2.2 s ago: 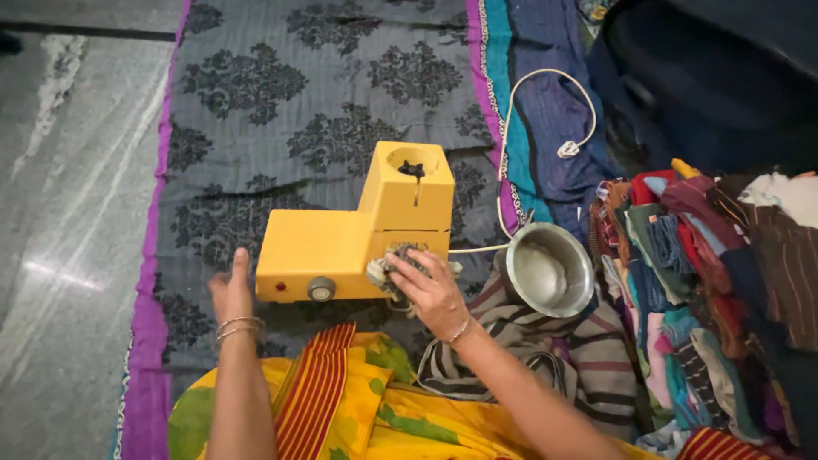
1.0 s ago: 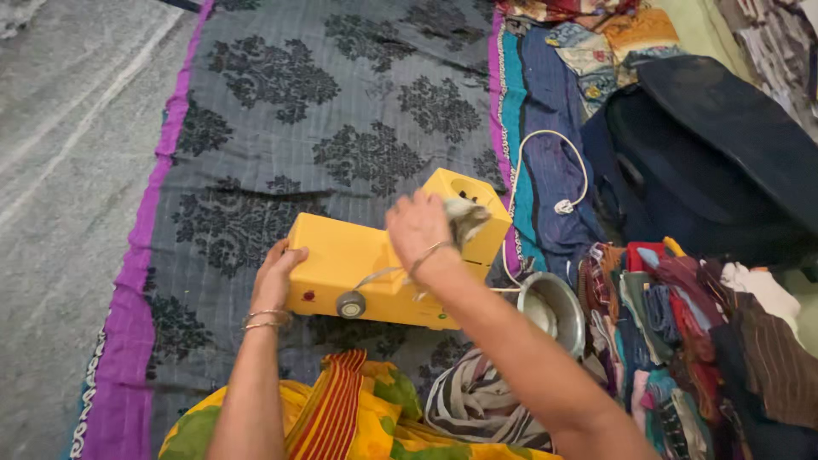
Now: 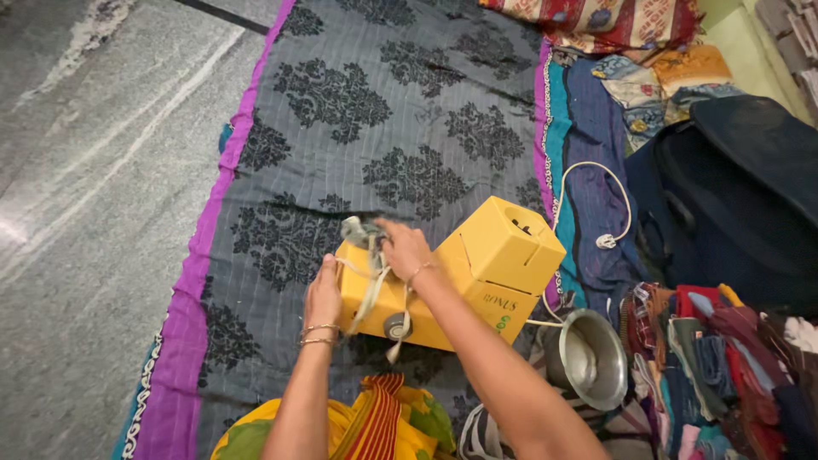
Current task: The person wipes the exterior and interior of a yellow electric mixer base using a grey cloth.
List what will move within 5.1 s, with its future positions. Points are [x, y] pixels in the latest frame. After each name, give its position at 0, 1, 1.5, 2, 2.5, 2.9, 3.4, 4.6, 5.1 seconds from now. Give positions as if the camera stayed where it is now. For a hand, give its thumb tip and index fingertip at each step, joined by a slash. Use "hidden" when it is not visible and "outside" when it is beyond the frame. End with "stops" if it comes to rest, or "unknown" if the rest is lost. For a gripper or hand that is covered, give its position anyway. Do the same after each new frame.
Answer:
grey cleaning cloth: [366, 243] [404, 256] [404, 334] [417, 330] [444, 359] [478, 291] [499, 347] [361, 282] [344, 316]
left hand: [327, 256]/[335, 262] [347, 264]/[336, 256] [347, 266]/[337, 258] [346, 265]/[337, 258] [343, 265]/[335, 258] [345, 267]/[338, 263] [344, 265]/[338, 262] [341, 260]/[341, 254] [347, 258]/[339, 256]
right hand: [384, 238]/[375, 217] [407, 252]/[410, 244] [435, 330]/[415, 303] [423, 350]/[424, 322] [459, 375]/[457, 352] [488, 326]/[483, 285] [507, 354]/[519, 340] [379, 308]/[371, 275] [356, 360]/[341, 329]

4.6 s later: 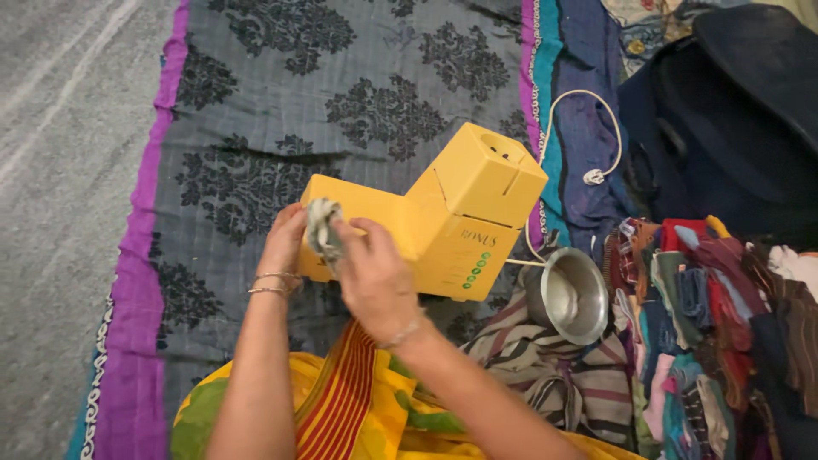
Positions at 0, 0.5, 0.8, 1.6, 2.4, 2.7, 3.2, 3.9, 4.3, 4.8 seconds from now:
grey cleaning cloth: [325, 230] [311, 269] [317, 239] [316, 270] [351, 246] [388, 268] [458, 269] [446, 304] [476, 245] [513, 187]
right hand: [348, 257]/[336, 221] [328, 313]/[308, 282] [338, 283]/[325, 245] [340, 303]/[336, 253] [377, 274]/[347, 255] [416, 281]/[392, 255] [479, 279]/[468, 262] [463, 319]/[452, 302] [481, 285]/[479, 252] [530, 205]/[530, 159]

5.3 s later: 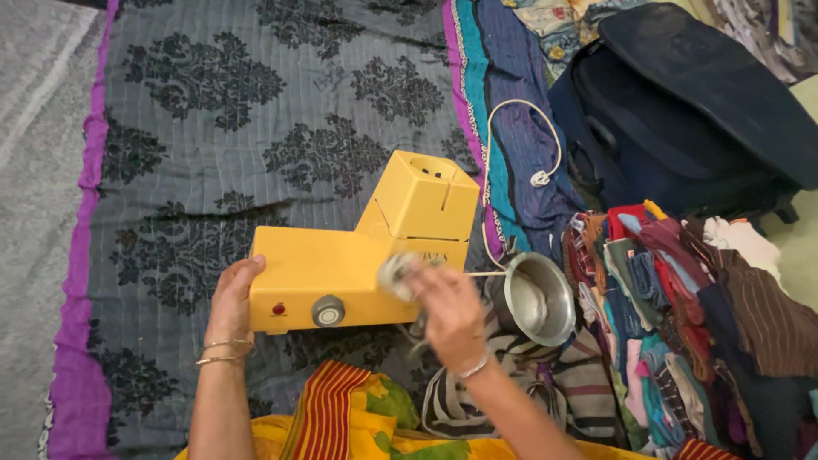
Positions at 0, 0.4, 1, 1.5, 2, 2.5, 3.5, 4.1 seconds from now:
grey cleaning cloth: [401, 276] [438, 262] [364, 272] [354, 301] [300, 352] [280, 332] [306, 260] [316, 236]
left hand: [255, 261]/[256, 260] [255, 259]/[263, 262] [255, 255]/[256, 255] [258, 255]/[257, 255] [259, 252]/[259, 253] [262, 250]/[262, 251] [244, 258]/[261, 255] [230, 250]/[250, 250]
right hand: [435, 289]/[411, 264] [453, 289]/[442, 252] [386, 312]/[368, 276] [369, 349]/[349, 317] [335, 387]/[305, 356] [301, 376]/[280, 333] [283, 286]/[254, 254] [253, 255]/[255, 231]

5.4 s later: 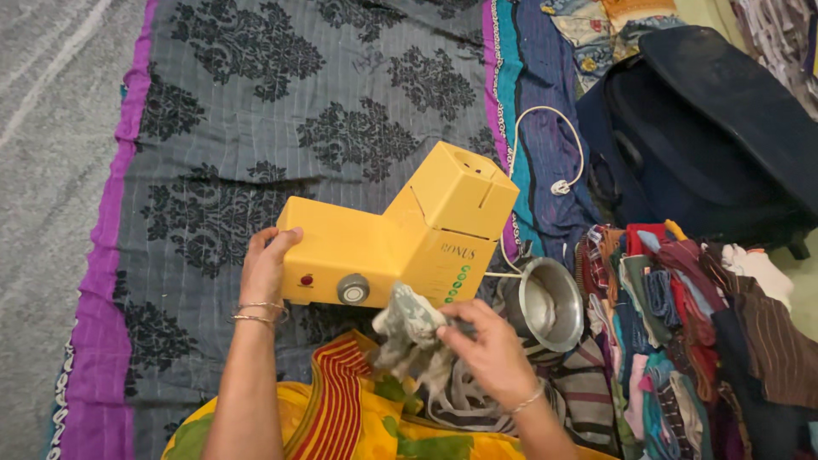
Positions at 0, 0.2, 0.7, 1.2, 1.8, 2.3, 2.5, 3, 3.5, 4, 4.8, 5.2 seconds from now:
yellow electric mixer base: [399, 238] [397, 237] [417, 234] [404, 242] [406, 246] [403, 239] [405, 238] [406, 240] [401, 244] stops
grey cleaning cloth: [412, 335] [413, 315] [360, 236] [324, 255] [310, 242] [309, 222] [336, 209] [366, 238] [370, 250] [374, 264] [398, 282] [459, 269]
left hand: [294, 233]/[279, 229] [292, 233]/[278, 229] [294, 232]/[278, 227] [297, 236]/[279, 229] [265, 225]/[279, 224] [266, 220]/[278, 228] [286, 225]/[281, 232] [295, 229]/[280, 229] stops
right hand: [443, 333]/[439, 317] [454, 315]/[441, 301] [428, 204]/[416, 187] [332, 261]/[319, 235] [319, 271]/[298, 248] [300, 225]/[296, 208] [331, 219]/[329, 202] [363, 240]/[370, 233] [395, 310]/[372, 271] [378, 319]/[371, 304] [414, 316]/[408, 299] [470, 284]/[481, 263]

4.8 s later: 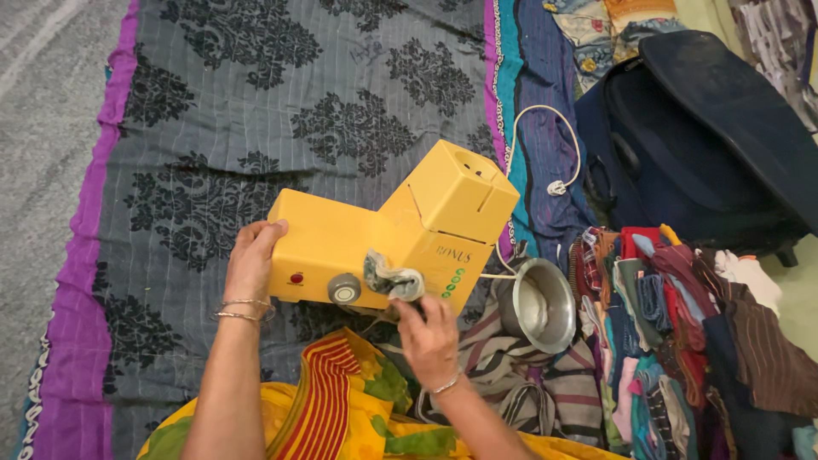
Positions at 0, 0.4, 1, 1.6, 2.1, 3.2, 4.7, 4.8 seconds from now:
yellow electric mixer base: [390, 238] [391, 238] [391, 238] [386, 236] [384, 241] [383, 239] [290, 287] [294, 281]
grey cleaning cloth: [392, 280] [455, 269] [503, 214] [456, 280] [418, 194] [375, 250] [491, 279] [482, 254]
left hand: [280, 224]/[273, 223] [282, 223]/[276, 225] [282, 225]/[276, 226] [276, 223]/[271, 225] [276, 224]/[269, 223] [272, 225]/[266, 222] [183, 266]/[172, 269] [185, 265]/[172, 268]
right hand: [407, 315]/[402, 297] [465, 285]/[477, 265] [487, 239]/[502, 215] [460, 290]/[466, 279] [440, 229]/[432, 195] [379, 296]/[365, 264] [475, 286]/[472, 269] [473, 265]/[468, 249]

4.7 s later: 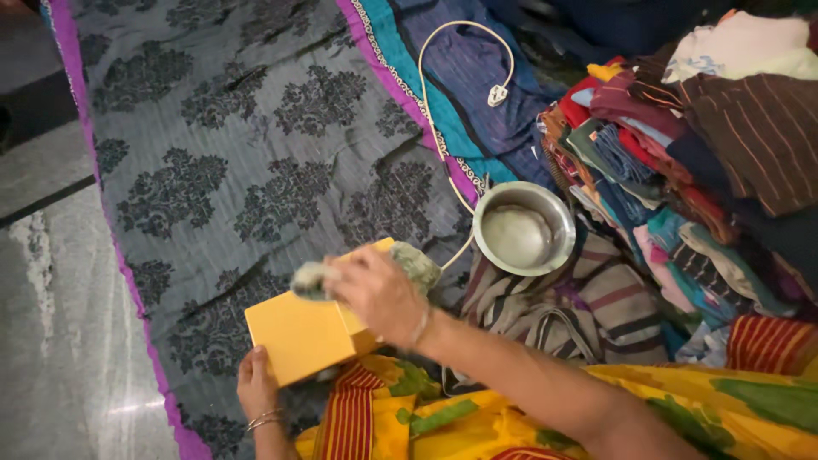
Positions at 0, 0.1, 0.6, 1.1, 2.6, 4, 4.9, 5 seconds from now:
yellow electric mixer base: [330, 322] [329, 317] [340, 295] [340, 295] [329, 294] [333, 306] [325, 301] [324, 302]
grey cleaning cloth: [364, 272] [348, 254] [415, 283] [400, 294] [404, 229] [347, 235] [413, 250] [406, 234]
left hand: [258, 351]/[262, 352] [257, 351]/[260, 352] [255, 355]/[248, 351] [358, 299]/[363, 263] [336, 245]/[315, 235] [323, 263]/[313, 253] [314, 263]/[308, 259] [314, 263]/[308, 258]
right hand: [343, 294]/[330, 283] [338, 273]/[329, 261] [437, 272]/[428, 279] [421, 288]/[416, 293] [419, 253]/[411, 218] [368, 233]/[354, 230] [425, 251]/[424, 233] [421, 245]/[416, 223]

